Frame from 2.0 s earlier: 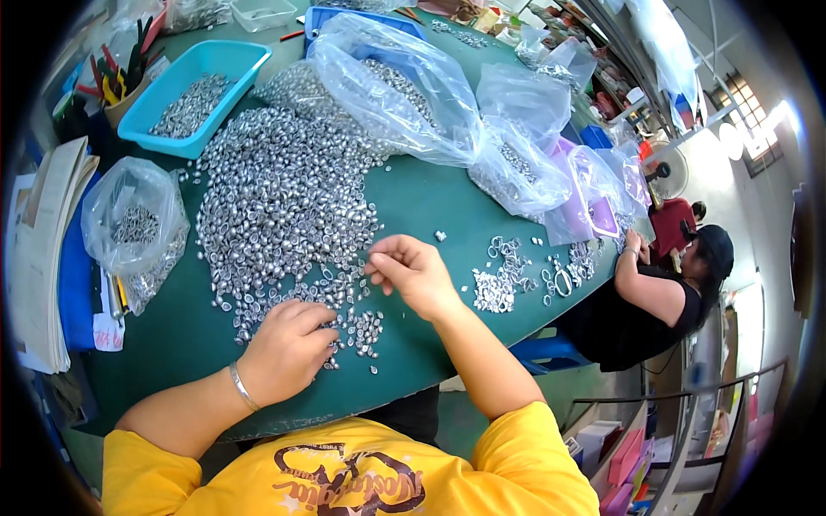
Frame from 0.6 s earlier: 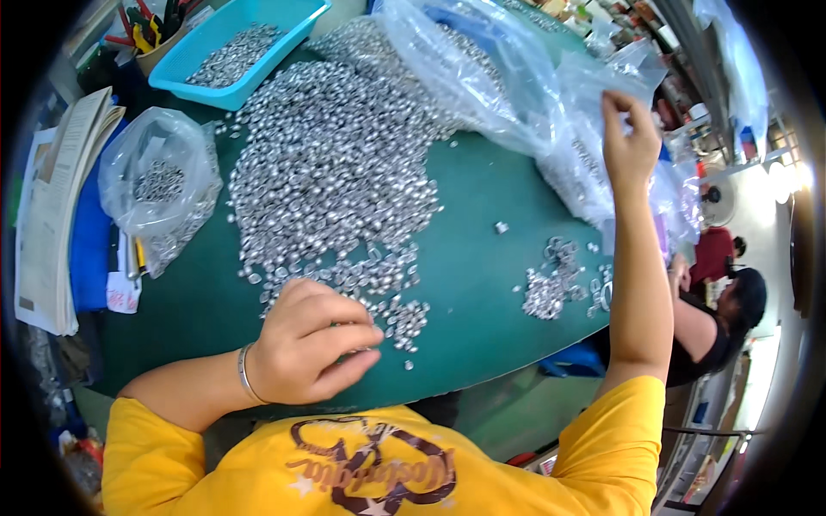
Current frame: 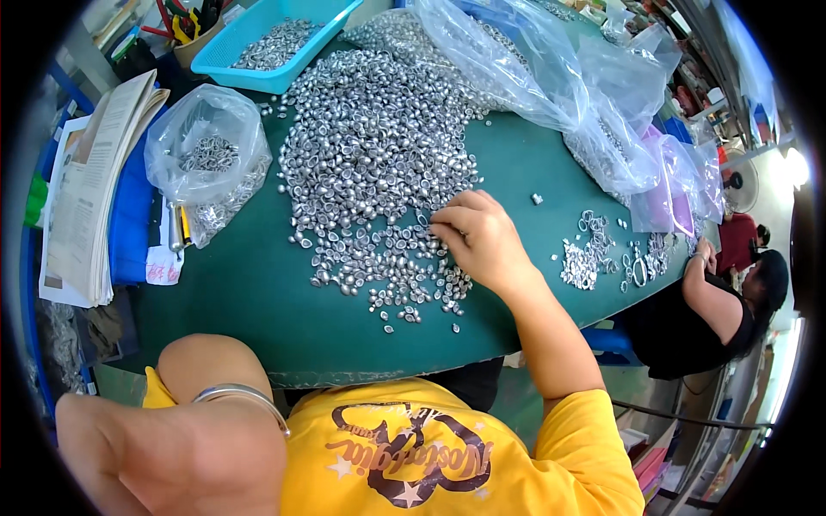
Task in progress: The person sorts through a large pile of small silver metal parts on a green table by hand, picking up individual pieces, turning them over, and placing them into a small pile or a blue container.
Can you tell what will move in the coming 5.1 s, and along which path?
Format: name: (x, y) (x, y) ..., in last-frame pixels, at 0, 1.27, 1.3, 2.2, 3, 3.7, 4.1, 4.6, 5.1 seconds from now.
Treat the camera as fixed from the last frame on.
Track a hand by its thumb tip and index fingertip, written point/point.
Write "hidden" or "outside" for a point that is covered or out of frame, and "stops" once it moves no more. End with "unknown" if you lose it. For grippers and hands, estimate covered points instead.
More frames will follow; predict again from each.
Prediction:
right hand: (444, 228)/(443, 223) (436, 222)/(429, 209) (434, 220)/(428, 207) (420, 231)/(414, 221) (428, 208)/(426, 201) (432, 230)/(425, 224) (451, 210)/(445, 204) (459, 244)/(453, 237) (464, 278)/(460, 270)

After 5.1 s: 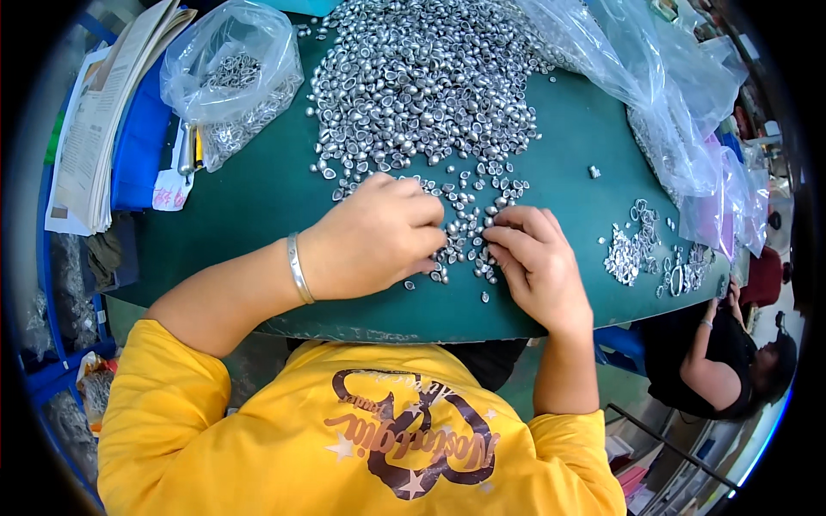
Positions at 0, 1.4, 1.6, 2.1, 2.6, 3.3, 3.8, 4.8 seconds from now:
small silver metal part: hidden (468, 264) (462, 229) (462, 218) (462, 241) (457, 229) (458, 244) hidden
small silver metal part: hidden hidden hidden (510, 213) (522, 216) (497, 227) (526, 218) hidden
left hand: (420, 256)/(432, 243) (455, 268)/(462, 250) (453, 235)/(456, 223) (450, 218)/(461, 206) (452, 237)/(470, 231) (451, 227)/(474, 214) (455, 248)/(473, 223) (460, 251)/(473, 266)
right hand: (505, 243)/(503, 232) (482, 263)/(483, 252) (505, 220)/(496, 205) (517, 211)/(503, 201) (527, 210)/(517, 199) (502, 232)/(513, 227) (517, 227)/(526, 210) (532, 210)/(528, 197)

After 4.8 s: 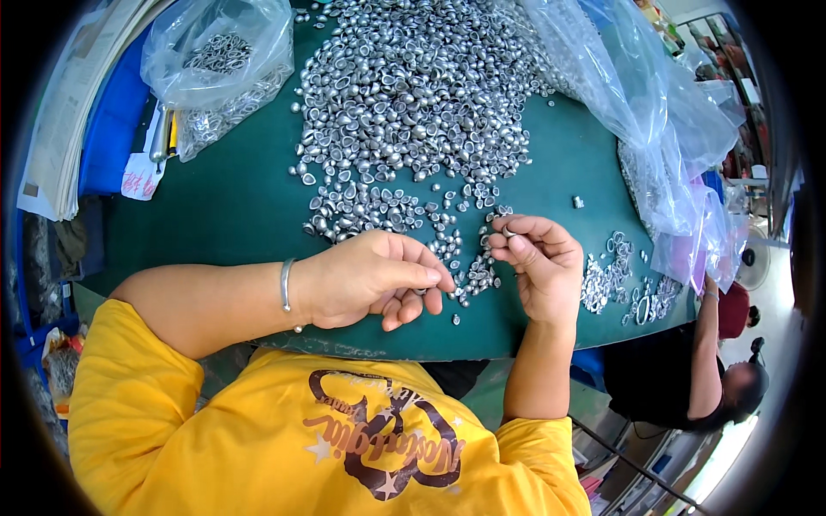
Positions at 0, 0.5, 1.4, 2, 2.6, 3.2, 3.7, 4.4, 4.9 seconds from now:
small silver metal part: (508, 232) (531, 237) hidden hidden hidden hidden hidden hidden hidden
small silver metal part: hidden hidden hidden hidden (504, 235) (500, 235) (532, 230) hidden hidden
right hand: (513, 236)/(511, 223) (538, 238)/(537, 224) (520, 229)/(521, 220) (501, 244)/(501, 233) (501, 242)/(529, 205) (501, 244)/(536, 210) (533, 236)/(541, 213) (472, 265)/(477, 261) (482, 204)/(478, 190)

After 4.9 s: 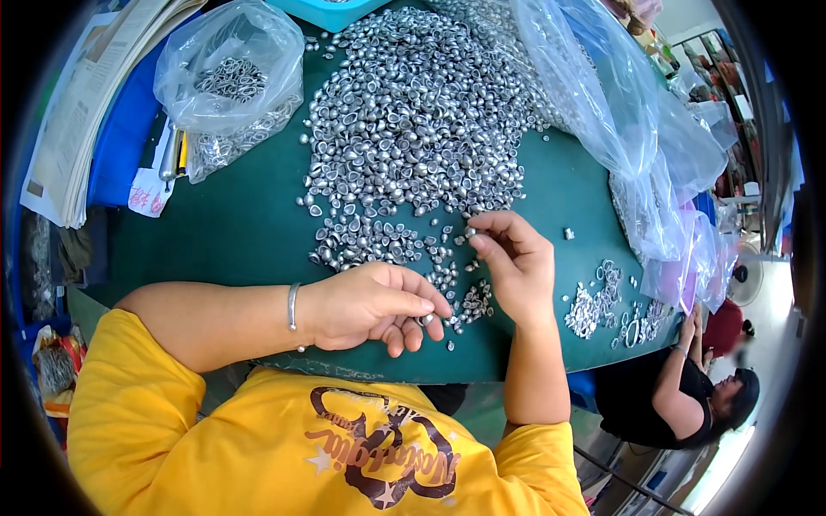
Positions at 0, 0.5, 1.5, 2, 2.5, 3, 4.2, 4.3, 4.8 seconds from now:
handful of silver metal parts: (419, 319) (414, 310) (411, 311) (408, 305) (409, 307) (409, 309) (410, 298) stops
left hand: (429, 302)/(446, 313) (425, 273)/(445, 306) (420, 272)/(441, 304) (417, 272)/(439, 300) (419, 278)/(438, 301) (420, 283)/(438, 300) (423, 270)/(442, 293) stops
right hand: (477, 237)/(474, 224) (480, 247)/(479, 235) (489, 260)/(484, 246) (496, 234)/(498, 226) (517, 225)/(512, 218) (511, 228)/(510, 217) (513, 270)/(514, 261) (505, 261)/(505, 250) (505, 278)/(504, 260)

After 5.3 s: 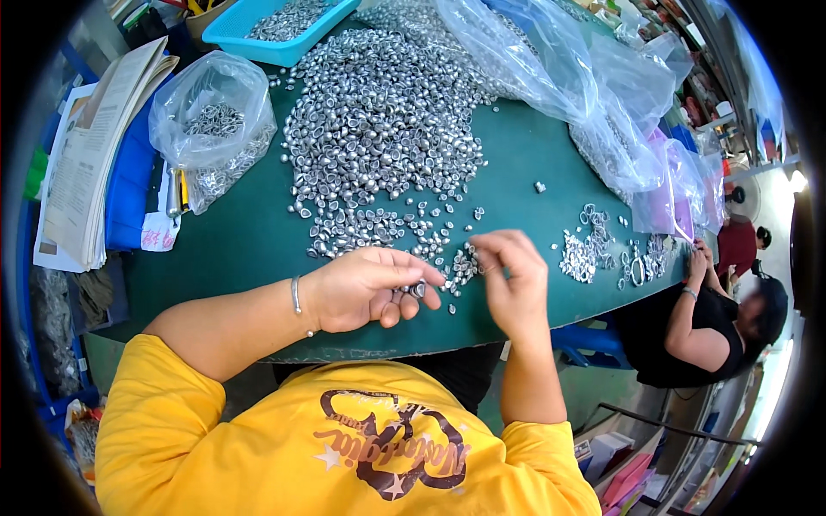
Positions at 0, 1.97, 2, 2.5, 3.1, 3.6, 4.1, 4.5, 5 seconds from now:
handful of silver metal parts: (412, 289) (381, 368) (382, 372) (386, 366) (389, 350) stops
left hand: (419, 267)/(438, 281) (399, 357)/(416, 362) (400, 363)/(418, 369) (405, 350)/(421, 364) (397, 315)/(418, 352) (398, 314)/(416, 351) (394, 309)/(418, 348) (398, 318)/(419, 351) (394, 313)/(414, 348)
right hand: (484, 255)/(481, 239) (376, 287)/(363, 275) (366, 292)/(351, 278) (364, 274)/(348, 262) (355, 257)/(346, 244) (396, 244)/(382, 233) (376, 277)/(369, 269) (379, 260)/(368, 249) (399, 277)/(392, 275)

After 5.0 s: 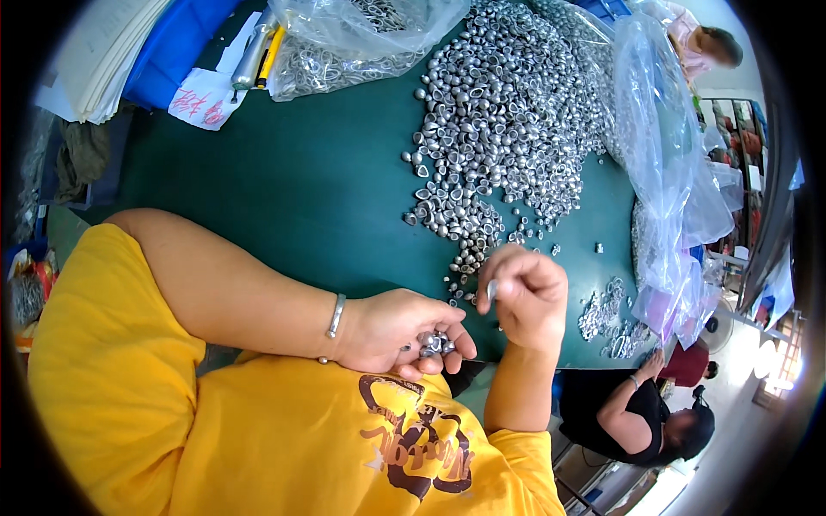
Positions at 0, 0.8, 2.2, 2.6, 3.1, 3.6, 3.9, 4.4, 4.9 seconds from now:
handful of silver metal parts: (435, 344) (436, 343) (433, 339) (433, 340) (432, 341) (433, 341) (431, 348) (423, 330) (421, 320)
left hand: (461, 314)/(466, 356) (462, 315)/(466, 354) (459, 311)/(468, 356) (462, 314)/(467, 352) (462, 315)/(466, 352) (457, 314)/(467, 356) (454, 335)/(465, 353) (449, 320)/(461, 337) (448, 312)/(459, 327)
right hand: (494, 288)/(492, 286) (494, 254)/(488, 238) (510, 277)/(517, 261) (474, 251)/(473, 238) (493, 251)/(489, 238) (522, 253)/(518, 242) (488, 274)/(490, 261) (498, 261)/(503, 249) (500, 261)/(503, 253)

